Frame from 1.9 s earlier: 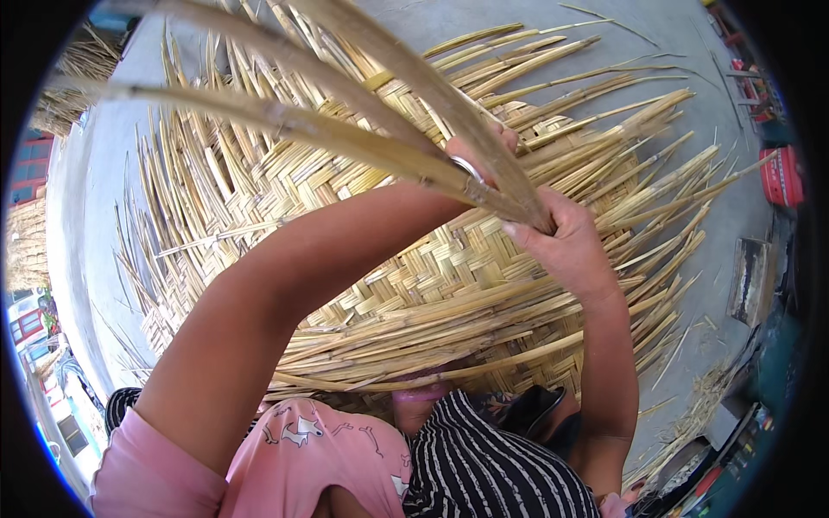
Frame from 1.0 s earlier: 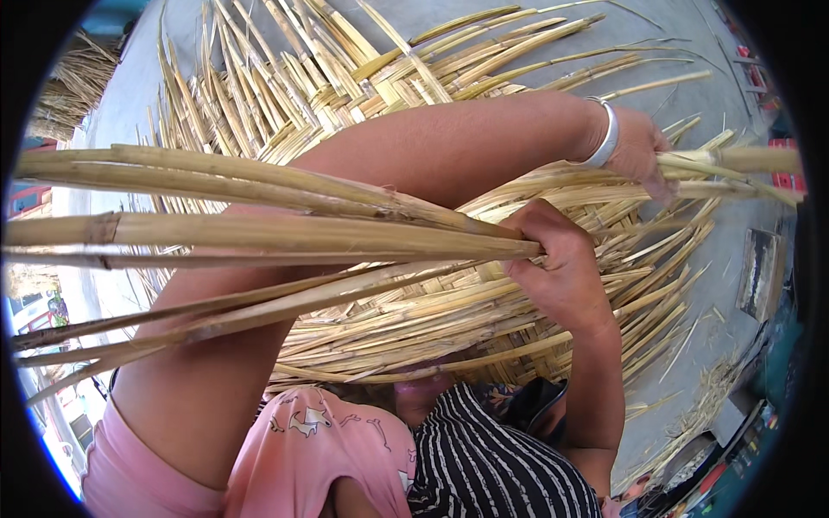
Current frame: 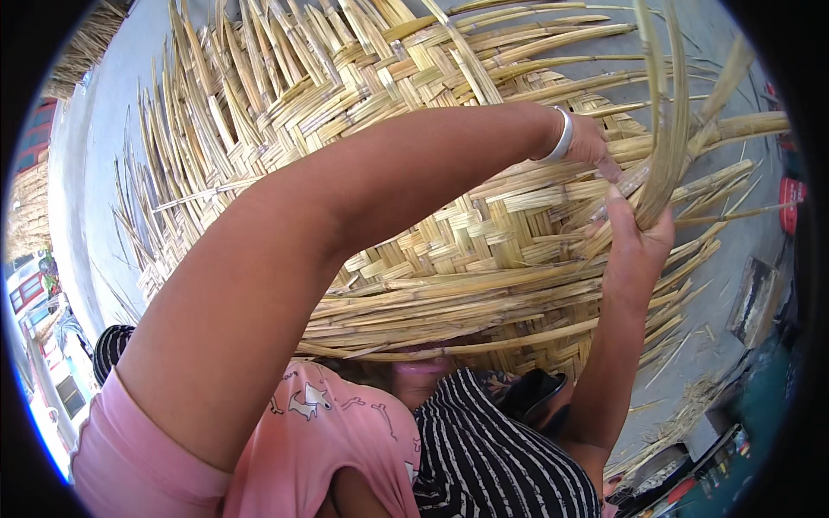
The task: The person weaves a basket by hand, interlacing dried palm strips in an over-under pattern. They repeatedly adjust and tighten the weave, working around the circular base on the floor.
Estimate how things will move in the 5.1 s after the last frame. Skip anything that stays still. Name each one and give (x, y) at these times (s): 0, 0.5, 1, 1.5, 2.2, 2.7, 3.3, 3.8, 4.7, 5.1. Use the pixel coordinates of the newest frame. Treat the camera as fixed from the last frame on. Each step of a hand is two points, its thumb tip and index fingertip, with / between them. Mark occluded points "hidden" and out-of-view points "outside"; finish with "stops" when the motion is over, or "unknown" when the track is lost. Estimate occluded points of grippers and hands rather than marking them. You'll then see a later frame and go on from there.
bunch of dried palm strips: (667, 142) (707, 221) (740, 256) (762, 291) (760, 203) (738, 174) (711, 243) (703, 240) (733, 225) (634, 92)
bunch of dried palm strips: (706, 132) (671, 187) (695, 199) (716, 205) (743, 248) (763, 298) (668, 130) (641, 105) (723, 182) (748, 331)
left hand: (612, 183)/(601, 161) (597, 213)/(591, 195) (598, 213)/(610, 199) (606, 218)/(613, 205) (612, 233)/(615, 218) (662, 267)/(672, 247) (580, 167)/(573, 148) (583, 146)/(590, 134) (664, 238)/(652, 210) (686, 336)/(693, 302)
right hand: (616, 188)/(624, 177) (639, 211)/(657, 196) (649, 229)/(662, 221) (666, 240)/(676, 234) (662, 205)/(675, 200) (665, 196)/(667, 183) (679, 213)/(674, 208) (676, 214)/(666, 205) (692, 207)/(685, 199) (669, 161)/(664, 150)

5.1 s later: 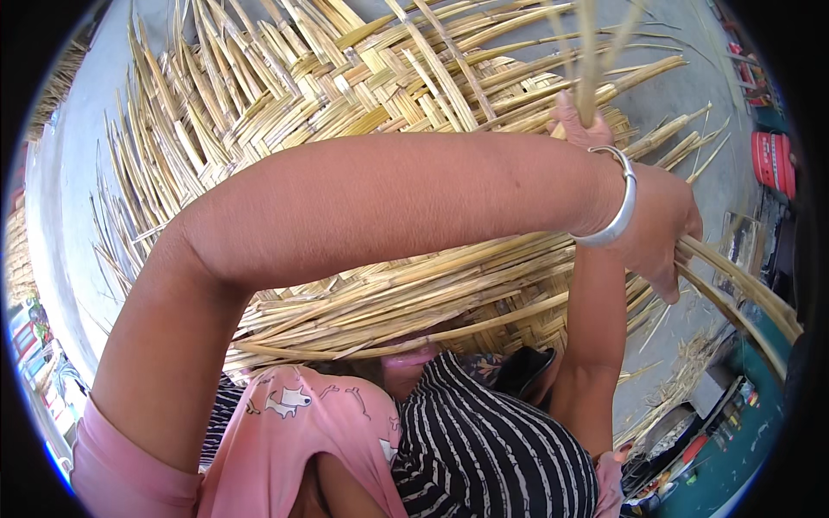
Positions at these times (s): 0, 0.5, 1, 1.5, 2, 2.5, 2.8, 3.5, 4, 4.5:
bunch of dried palm strips: (587, 71) (491, 80) (491, 80) (491, 80) (491, 80) (491, 80) (491, 80) (491, 80) (491, 80) (563, 92)
bunch of dried palm strips: (732, 285) (591, 147) (591, 147) (591, 147) (591, 147) (591, 147) (604, 141) (646, 161) stops
bundle of long loose palm strips: (408, 295) (408, 295) (428, 334) (459, 361) (459, 346) (449, 306) stops
left hand: (663, 293)/(666, 260) (454, 218)/(447, 182) (403, 361)/(424, 304) (411, 379)/(445, 332) (405, 384)/(421, 335) (493, 220)/(495, 200) (562, 150)/(555, 126) (584, 195)/(576, 175) (581, 202)/(580, 188) (612, 191)/(594, 185)
right hand: (629, 132)/(624, 123) (547, 216)/(558, 204) (542, 284)/(557, 286) (565, 317)/(581, 316) (602, 176)/(597, 170) (581, 188)/(574, 178) (590, 207)/(583, 195) (561, 191)/(565, 177) (554, 177)/(552, 150) (565, 178)/(564, 166)

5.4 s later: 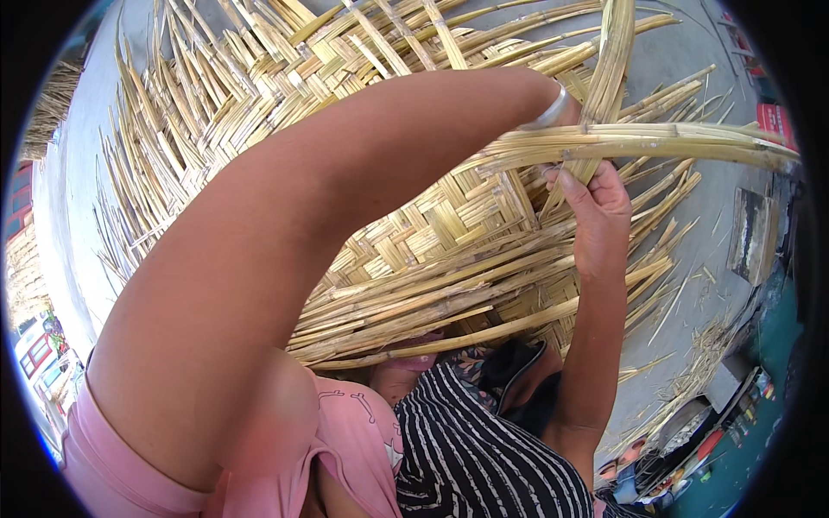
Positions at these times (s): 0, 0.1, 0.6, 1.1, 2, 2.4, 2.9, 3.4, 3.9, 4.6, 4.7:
bunch of dried palm strips: (606, 84) (610, 89) (632, 101) (633, 101) (637, 112) (628, 103) (568, 93) (553, 93) (639, 106) (639, 53) (625, 40)
bunch of dried palm strips: (654, 140) (654, 151) (678, 197) (677, 210) (663, 214) (646, 175) (672, 170) (641, 279) (652, 164) (593, 138) (588, 126)
thin palm sliver: hidden hidden hidden hidden hidden hidden (550, 130) (563, 156) (525, 104) (539, 91) (537, 87)
left hand: (584, 136)/(568, 136) (583, 137)/(567, 130) (581, 151)/(568, 141) (580, 147)/(568, 136) (585, 162)/(580, 152) (602, 167)/(596, 165) (566, 153)/(564, 142) (588, 167)/(581, 154) (576, 157)/(574, 148) (559, 113)/(561, 107) (553, 105)/(556, 101)
right hand: (564, 174)/(566, 156) (566, 175)/(567, 158) (568, 192)/(572, 177) (573, 189)/(574, 172) (577, 193)/(578, 172) (578, 180)/(578, 157) (589, 151)/(588, 139) (589, 119)/(575, 116) (667, 170)/(644, 151) (563, 142)/(556, 116) (556, 145)/(547, 116)

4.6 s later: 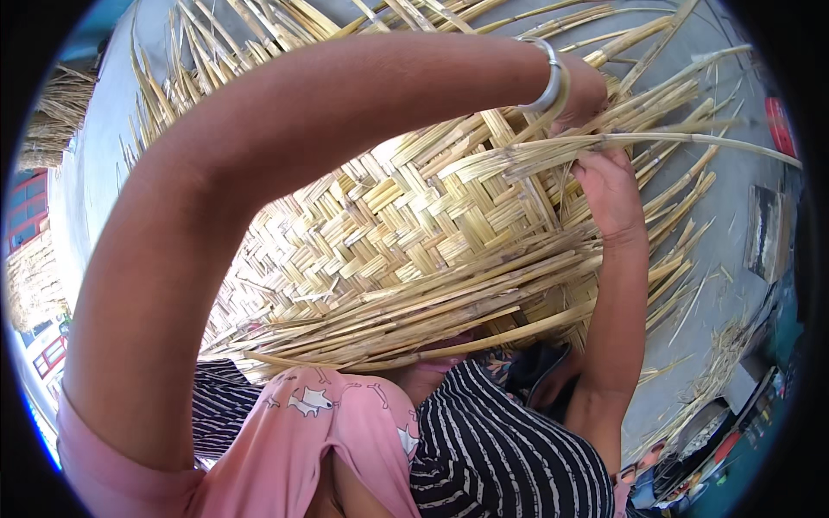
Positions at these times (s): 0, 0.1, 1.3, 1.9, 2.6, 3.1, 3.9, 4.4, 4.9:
bunch of dried palm strips: (648, 58) (634, 46) (630, 59) (633, 86) (650, 97) (659, 97) hidden hidden hidden
bunch of dried palm strips: (609, 142) (603, 131) (596, 84) (607, 81) (638, 142) (642, 130) (594, 86) (594, 86) (619, 117)
thin palm sliver: (560, 104) (558, 100) (522, 40) (522, 40) (522, 40) (558, 91) (595, 292) (593, 454) hidden
left hand: (576, 120)/(578, 114) (570, 112)/(573, 108) (536, 152)/(522, 139) (539, 135)/(532, 97) (573, 138)/(547, 156) (543, 162)/(538, 151) (577, 312)/(572, 286) (537, 324)/(557, 305) (573, 146)/(564, 129)
right hand: (581, 148)/(573, 122) (574, 151)/(565, 123) (583, 155)/(572, 126) (585, 167)/(575, 140) (585, 159)/(576, 135) (585, 166)/(579, 137) (602, 140)/(553, 159) unknown

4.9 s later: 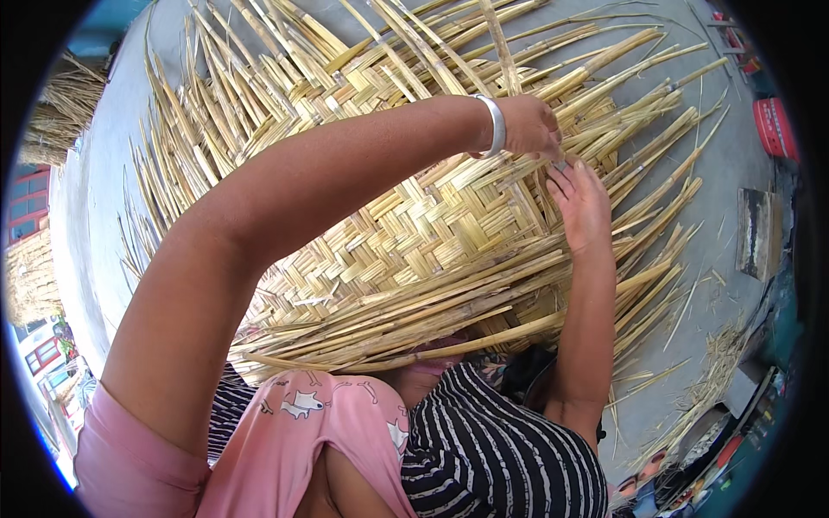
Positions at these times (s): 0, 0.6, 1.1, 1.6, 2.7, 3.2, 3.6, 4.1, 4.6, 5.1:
bunch of dried palm strips: (602, 127) (597, 110) (572, 100) (553, 100) (548, 99) (609, 124) (600, 118) (605, 120) (603, 115) (606, 114)
left hand: (561, 156)/(553, 142) (544, 140)/(527, 123) (512, 120)/(498, 120) (489, 116)/(480, 125) (474, 113)/(471, 120) (510, 110)/(505, 113) (497, 129)/(497, 127) (551, 163)/(545, 138) (563, 133)/(550, 117) (566, 129)/(558, 115)
right hand: (583, 159)/(567, 153) (557, 148)/(549, 133) (530, 158)/(518, 140) (528, 154)/(518, 137) (510, 142)/(511, 134) (533, 137)/(528, 131) (550, 130)/(542, 126) (553, 154)/(551, 155) (541, 169)/(539, 166) (536, 170)/(534, 168)

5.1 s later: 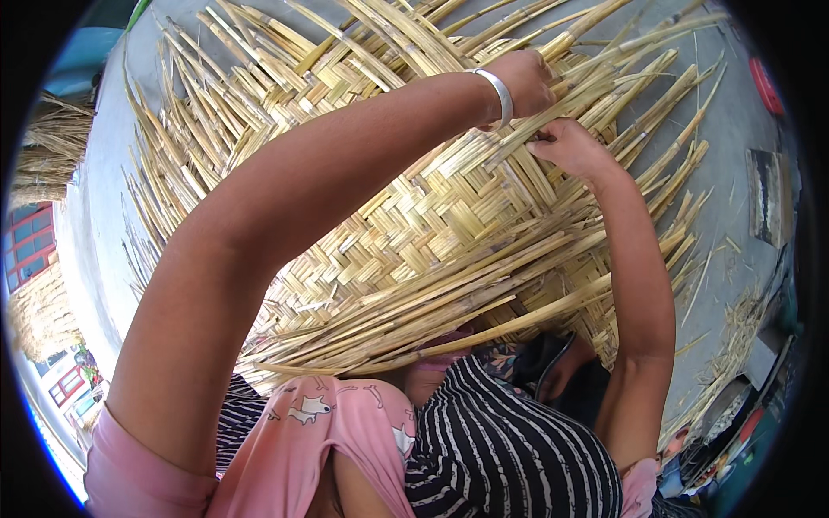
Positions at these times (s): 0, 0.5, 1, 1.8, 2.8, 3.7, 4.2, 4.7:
bunch of dried palm strips: (596, 78) (595, 80) (600, 110) (606, 137) (610, 129) (619, 138) (627, 144) (633, 148)
left hand: (554, 100)/(545, 85) (551, 95)/(552, 73) (533, 149)/(547, 143) (534, 161)/(504, 165) (529, 171)/(531, 165) (527, 112)/(523, 106) (551, 148)/(542, 134) (556, 154)/(552, 137)
right hand: (528, 147)/(526, 145) (547, 140)/(553, 141) (580, 150)/(579, 148) (577, 150)/(578, 149) (575, 147)/(576, 143) (577, 162)/(580, 151) (578, 170)/(582, 166) (580, 172)/(585, 161)

